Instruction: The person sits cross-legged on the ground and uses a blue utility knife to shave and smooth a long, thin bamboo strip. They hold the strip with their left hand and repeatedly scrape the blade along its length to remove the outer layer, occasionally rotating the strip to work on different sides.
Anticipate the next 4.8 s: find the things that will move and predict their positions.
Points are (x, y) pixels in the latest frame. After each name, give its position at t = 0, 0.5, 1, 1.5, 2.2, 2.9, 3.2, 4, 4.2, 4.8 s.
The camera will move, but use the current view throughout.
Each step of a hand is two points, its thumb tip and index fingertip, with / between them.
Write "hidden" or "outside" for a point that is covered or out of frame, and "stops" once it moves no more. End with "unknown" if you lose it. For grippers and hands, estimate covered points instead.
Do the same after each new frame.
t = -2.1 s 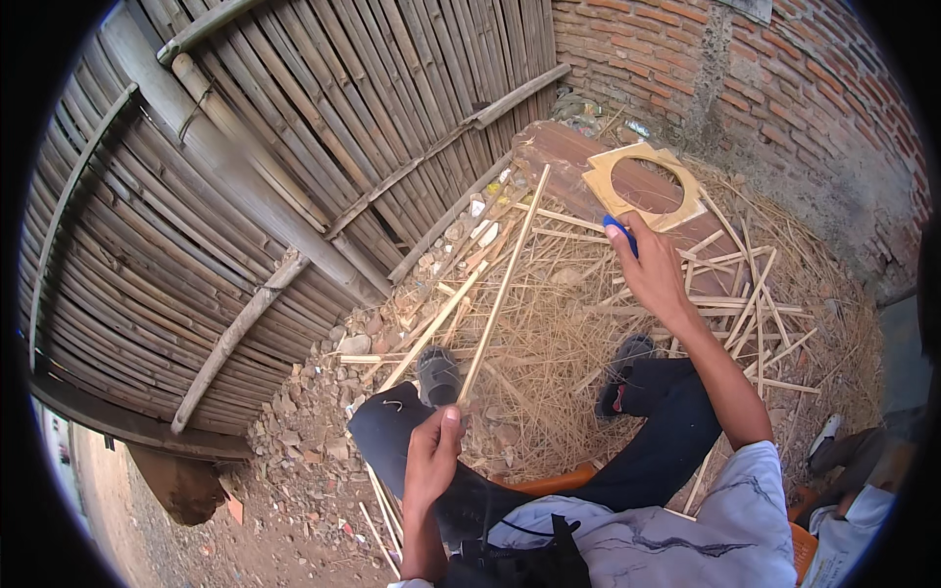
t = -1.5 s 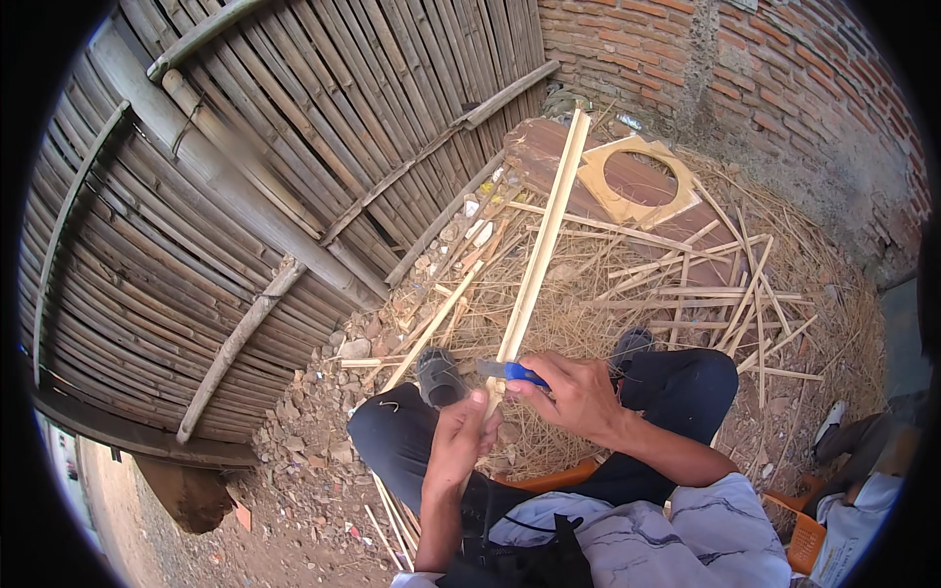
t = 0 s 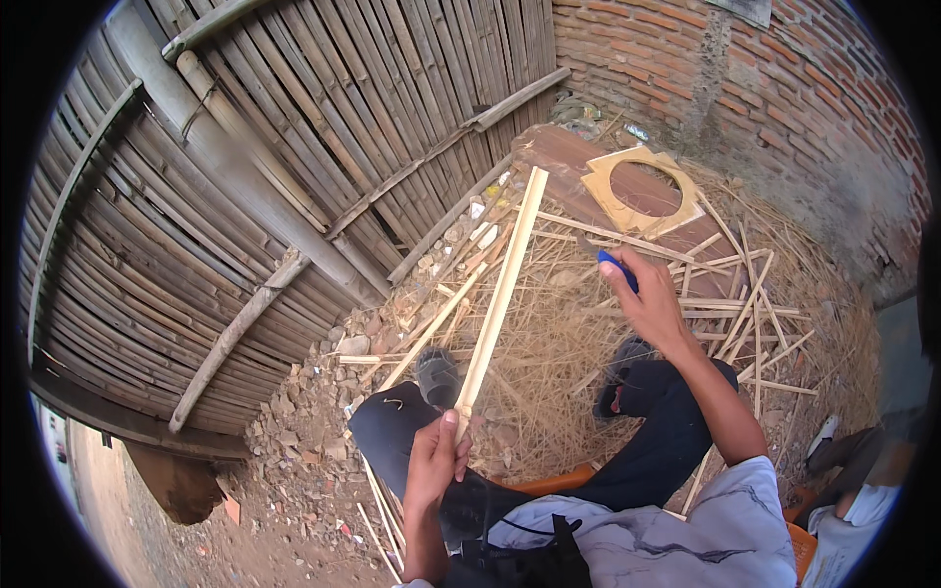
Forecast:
long pale bamboo strip: (497, 309) (533, 288) (534, 286) (544, 285) (519, 310) (484, 306) (506, 290) (528, 278) (527, 275) (533, 272)
blue utility knife: (613, 265) (520, 369) (520, 379) (534, 365) (556, 284) (605, 254) (606, 262) (531, 387) (529, 392) (526, 394)
left hand: (450, 412)/(481, 419) (486, 394)/(509, 400) (502, 399)/(497, 378) (502, 402)/(500, 379) (479, 420)/(484, 405) (448, 409)/(478, 414) (462, 396)/(496, 407) (482, 389)/(514, 404) (480, 391)/(512, 403) (506, 397)/(513, 414)
right hand: (603, 265)/(608, 263) (515, 385)/(526, 368) (517, 393)/(524, 375) (526, 381)/(535, 360) (552, 292)/(561, 275) (605, 260)/(609, 247) (597, 270)/(605, 264) (528, 402)/(533, 378) (525, 406)/(529, 384) (524, 409)/(531, 382)

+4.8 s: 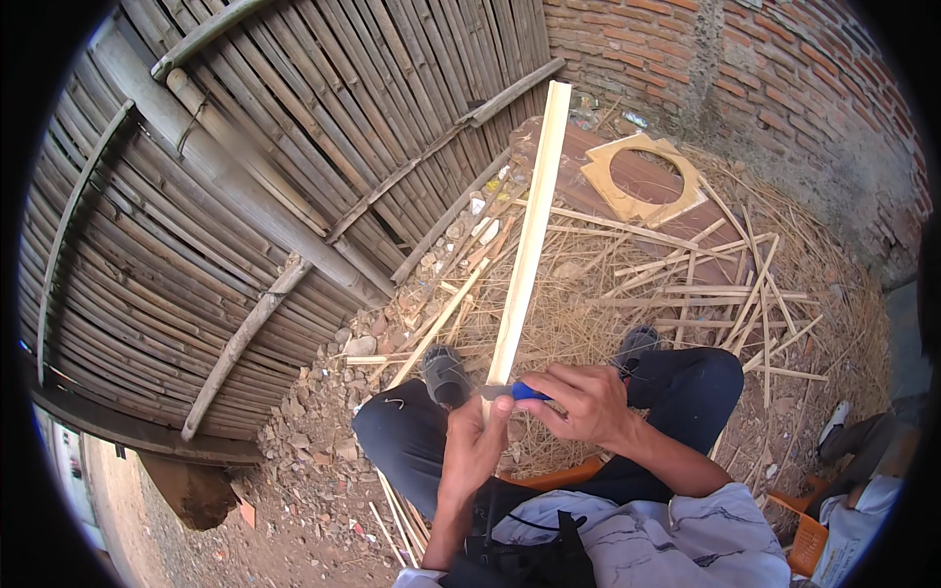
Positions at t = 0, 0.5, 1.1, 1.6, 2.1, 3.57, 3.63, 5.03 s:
long pale bamboo strip: (526, 268) (534, 268) (539, 305) (527, 289) (548, 288) (556, 291) (555, 291) (485, 334)
blue utility knife: (523, 391) (529, 388) (631, 262) (609, 299) (562, 349) (546, 372) (545, 371) (631, 155)
left hand: (504, 395)/(512, 411) (507, 396)/(512, 419) (501, 421)/(503, 449) (485, 404)/(482, 440) (512, 409)/(510, 427) (514, 403)/(510, 434) (513, 403)/(510, 435) (464, 422)/(460, 454)
right hand: (522, 406)/(527, 379) (525, 401)/(534, 377) (618, 271)/(632, 256) (598, 309)/(609, 294) (554, 367)/(569, 342) (540, 385)/(553, 365) (540, 384)/(553, 364) (617, 160)/(625, 159)

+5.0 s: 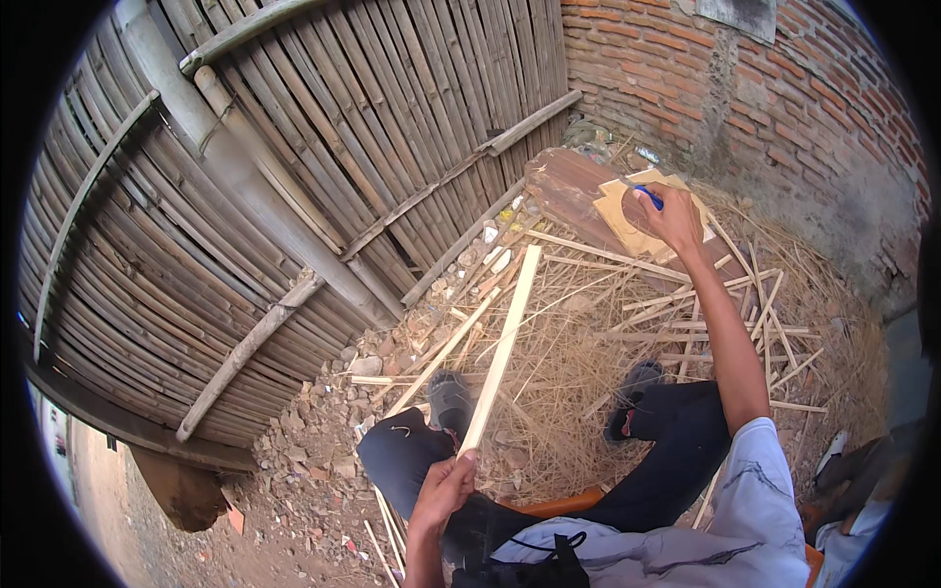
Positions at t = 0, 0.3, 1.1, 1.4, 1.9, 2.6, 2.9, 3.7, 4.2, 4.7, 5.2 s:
long pale bamboo strip: (498, 363) (494, 354) (575, 273) (543, 268) (546, 267) (546, 267) (557, 283) (547, 266) (551, 267) (561, 309) (530, 279)
blue utility knife: (647, 194) (636, 256) (568, 376) (553, 387) (546, 387) (557, 365) (631, 272) (543, 380) (548, 366) (612, 281) (539, 384)
left hand: (474, 448)/(467, 478) (484, 414)/(470, 427) (553, 407)/(547, 395) (554, 402)/(545, 395) (552, 393)/(535, 389) (537, 385)/(533, 395) (536, 406)/(529, 416) (549, 387)/(528, 382) (538, 380)/(528, 384) (529, 406)/(519, 422) (531, 394)/(528, 390)
right hand: (633, 199)/(641, 198) (628, 262)/(640, 255) (565, 391)/(574, 367) (555, 400)/(561, 379) (550, 401)/(551, 376) (561, 372)/(567, 350) (619, 283)/(627, 273) (548, 391)/(549, 369) (551, 382)/(556, 358) (600, 297)/(609, 284) (538, 397)/(542, 378)

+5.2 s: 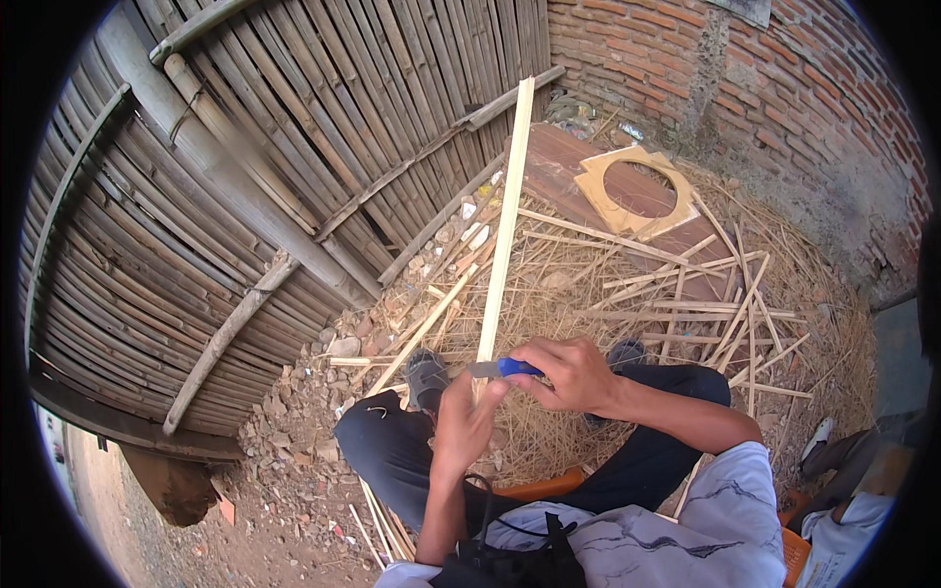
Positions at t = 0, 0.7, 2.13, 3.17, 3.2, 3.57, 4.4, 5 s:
long pale bamboo strip: (501, 257) (507, 252) (524, 290) (478, 312) (482, 306) (508, 264) (502, 262) (508, 274)
blue utility knife: (512, 367) (507, 372) (556, 289) (612, 246) (610, 240) (516, 352) (504, 365) (525, 324)
left hand: (503, 378)/(501, 373) (518, 379)/(510, 394) (493, 397)/(488, 420) (466, 394)/(457, 391) (468, 394)/(460, 390) (491, 383)/(489, 380) (497, 375)/(489, 377) (487, 381)/(485, 392)
right hand: (511, 381)/(515, 361) (511, 388)/(513, 363) (553, 303)/(563, 283) (610, 257)/(616, 244) (605, 255)/(612, 244) (514, 369)/(520, 345) (507, 380)/(506, 359) (522, 339)/(530, 320)

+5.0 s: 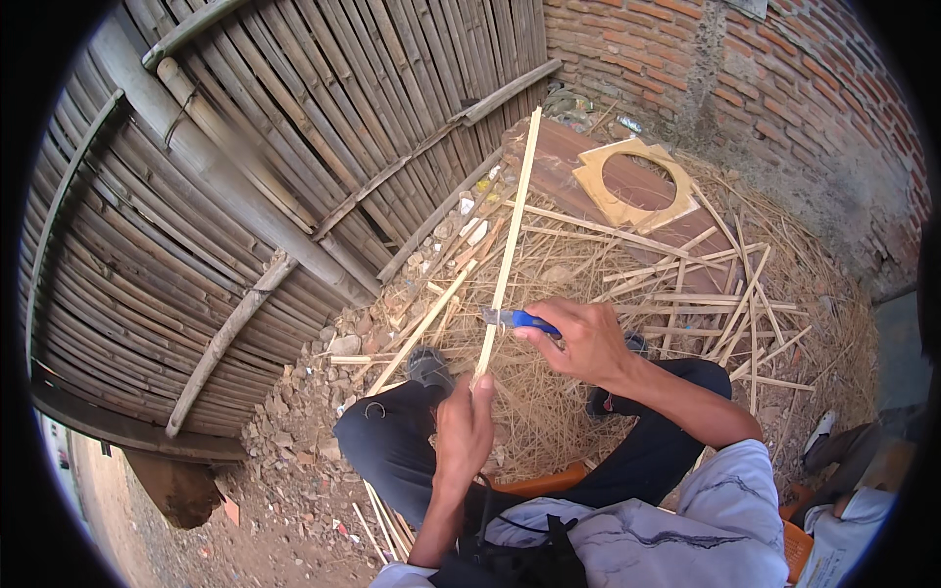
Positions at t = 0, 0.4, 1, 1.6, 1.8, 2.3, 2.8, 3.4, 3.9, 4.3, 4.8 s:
long pale bamboo strip: (506, 269) (499, 281) (511, 326) (484, 311) (499, 295) (499, 256) (503, 245) (503, 239) (517, 270) (506, 250) (507, 249)
blue utility knife: (523, 319) (518, 326) (587, 221) (613, 257) (606, 246) (526, 334) (507, 367) (513, 351) (554, 291) (505, 370) (507, 365)
left hand: (486, 378)/(485, 389) (475, 386)/(475, 403) (474, 417)/(471, 433) (467, 401)/(463, 405) (477, 393)/(472, 393) (489, 386)/(477, 363) (493, 386)/(491, 372) (490, 381)/(495, 366) (495, 402)/(499, 388) (496, 386)/(496, 376) (495, 380)/(499, 381)
right hand: (521, 335)/(529, 315) (516, 340)/(520, 322) (576, 220)/(586, 218) (614, 273)/(622, 261) (604, 256)/(614, 248) (523, 347)/(529, 322) (505, 384)/(507, 361) (511, 370)/(514, 345) (543, 307)/(553, 286) (508, 384)/(508, 360) (508, 380)/(512, 354)

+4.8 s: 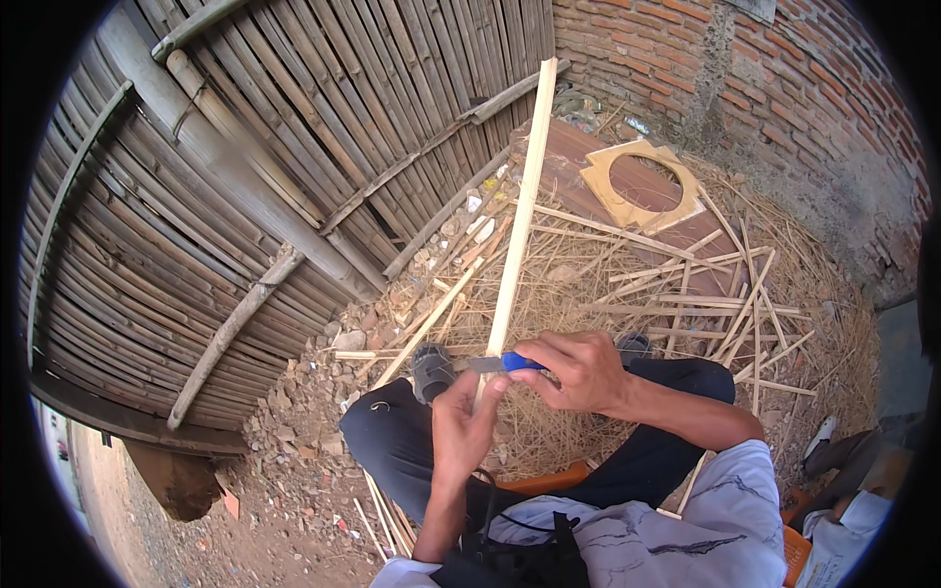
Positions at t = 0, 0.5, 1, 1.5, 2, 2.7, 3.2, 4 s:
long pale bamboo strip: (516, 247) (524, 262) (526, 267) (518, 305) (478, 348) (507, 258) (515, 255) (512, 268)
blue utility knife: (515, 362) (549, 294) (551, 297) (567, 259) (635, 214) (515, 356) (511, 365) (527, 332)
left hand: (502, 376)/(506, 377) (499, 390)/(501, 374) (490, 388)/(492, 383) (481, 416)/(485, 416) (456, 428)/(456, 428) (496, 385)/(483, 364) (504, 383)/(492, 375) (492, 397)/(489, 388)
right hand: (515, 377)/(519, 350) (538, 320)/(548, 298) (545, 315)/(555, 292) (565, 263)/(571, 247) (622, 211)/(630, 212) (513, 374)/(519, 349) (512, 380)/(515, 356) (524, 349)/(531, 325)

